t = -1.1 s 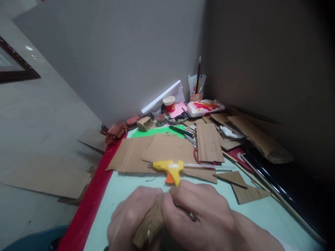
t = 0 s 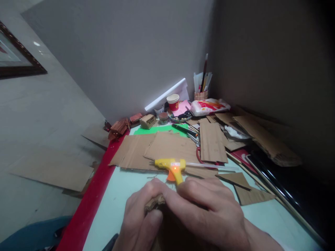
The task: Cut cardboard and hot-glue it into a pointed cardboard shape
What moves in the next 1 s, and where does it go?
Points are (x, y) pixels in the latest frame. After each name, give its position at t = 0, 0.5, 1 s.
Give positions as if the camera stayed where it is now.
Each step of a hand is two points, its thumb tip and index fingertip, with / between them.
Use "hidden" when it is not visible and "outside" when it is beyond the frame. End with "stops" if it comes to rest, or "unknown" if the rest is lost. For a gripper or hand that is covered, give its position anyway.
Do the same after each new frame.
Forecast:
pointed brown cardboard shape: (161, 212) (162, 217) (166, 221)
left hand: (155, 196)/(162, 191) (159, 201)/(173, 207) (166, 199)/(174, 214)
right hand: (184, 212)/(160, 196) (172, 205)/(163, 207) (153, 218)/(159, 203)

